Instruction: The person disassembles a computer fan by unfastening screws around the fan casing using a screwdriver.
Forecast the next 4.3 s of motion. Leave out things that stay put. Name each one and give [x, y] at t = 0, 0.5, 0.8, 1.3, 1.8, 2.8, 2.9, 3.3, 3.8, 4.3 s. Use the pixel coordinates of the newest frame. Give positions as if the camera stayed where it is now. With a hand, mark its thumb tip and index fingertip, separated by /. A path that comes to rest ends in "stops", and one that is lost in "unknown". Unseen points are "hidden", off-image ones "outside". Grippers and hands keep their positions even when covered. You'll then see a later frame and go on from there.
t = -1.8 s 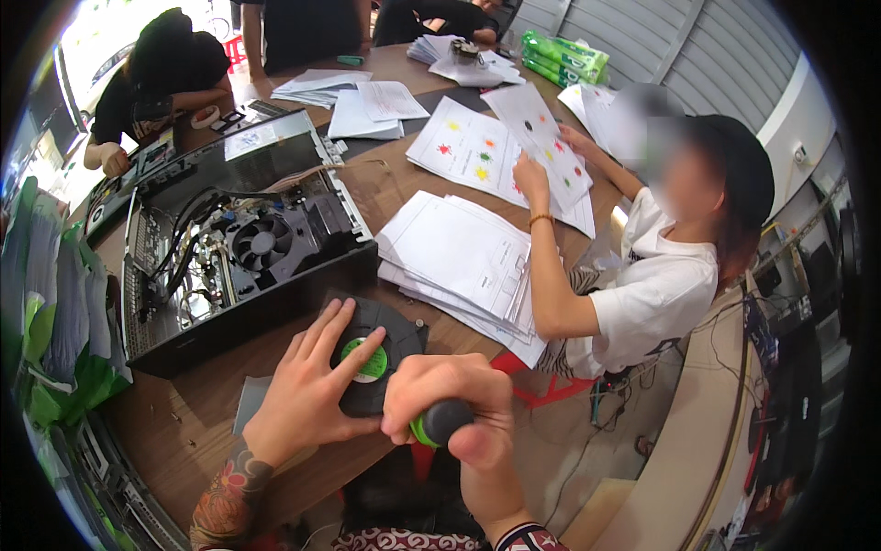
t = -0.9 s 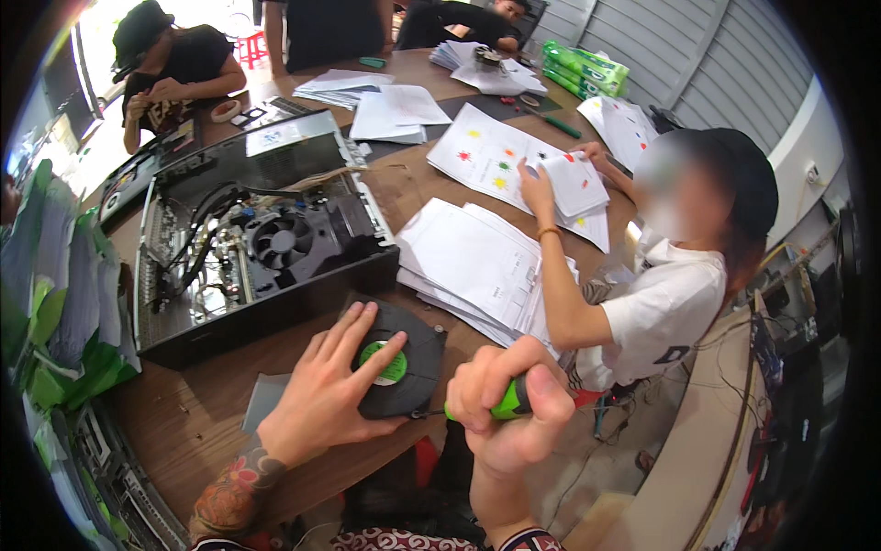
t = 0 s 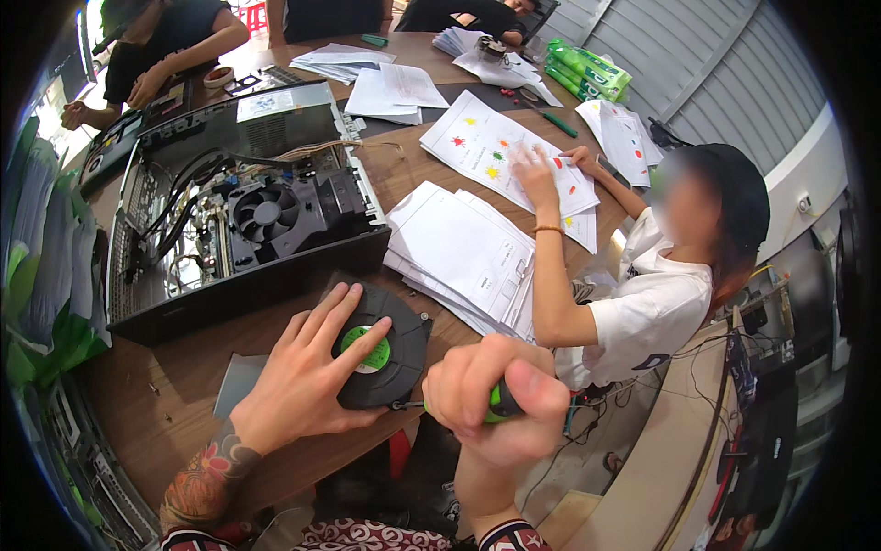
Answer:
green and black screwdriver: [490, 402] [475, 408] [458, 418] [459, 444] [448, 388] [485, 425] [478, 428] [453, 419] [453, 407] [470, 383]
right hand: [500, 385]/[462, 426] [551, 395]/[509, 430] [539, 428]/[501, 454] [485, 442]/[472, 448] [473, 333]/[430, 378] [525, 453]/[505, 457] [539, 462]/[515, 459] [504, 386]/[450, 426] [519, 383]/[448, 424] [549, 339]/[473, 373]

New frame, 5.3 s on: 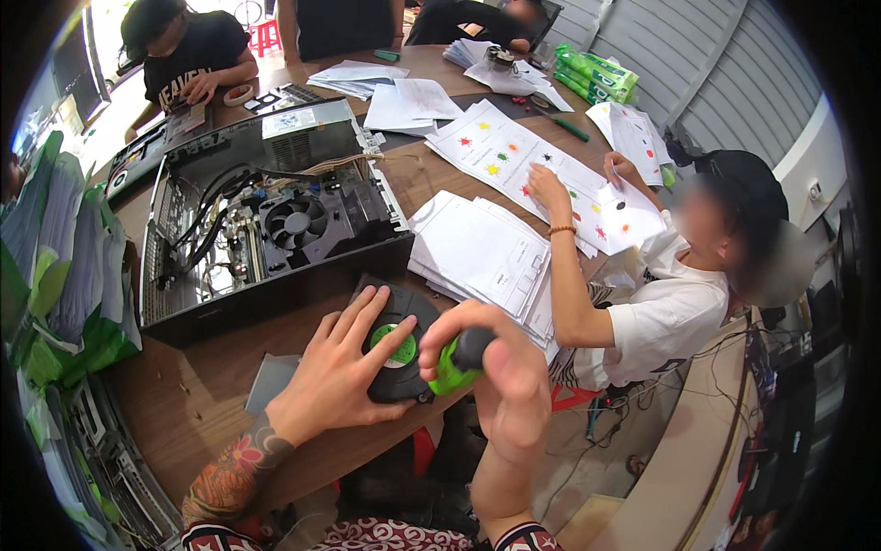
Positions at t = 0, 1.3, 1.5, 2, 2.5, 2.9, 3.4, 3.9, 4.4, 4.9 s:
green and black screwdriver: [457, 364] [494, 367] [482, 377] [498, 416] [517, 359] [484, 359] [441, 380] [452, 378] [461, 375] [471, 375]
right hand: [497, 332]/[439, 326] [524, 333]/[479, 348] [505, 351]/[465, 365] [524, 439]/[480, 447] [553, 326]/[506, 369] [505, 328]/[465, 372] [429, 365]/[414, 394] [450, 359]/[428, 390] [478, 357]/[439, 386] [500, 340]/[456, 367]

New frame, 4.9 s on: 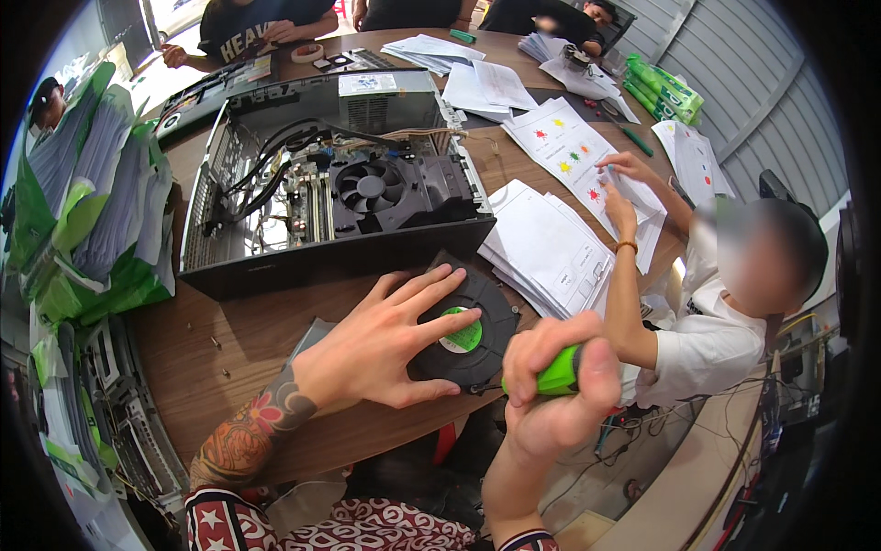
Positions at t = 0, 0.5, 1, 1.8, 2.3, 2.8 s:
green and black screwdriver: [552, 373] [544, 385] [553, 385] [539, 384] [529, 379] [536, 373]
right hand: [590, 342]/[535, 363] [573, 364]/[523, 373] [587, 365]/[530, 377] [549, 365]/[503, 372] [540, 354]/[493, 366] [573, 339]/[523, 356]

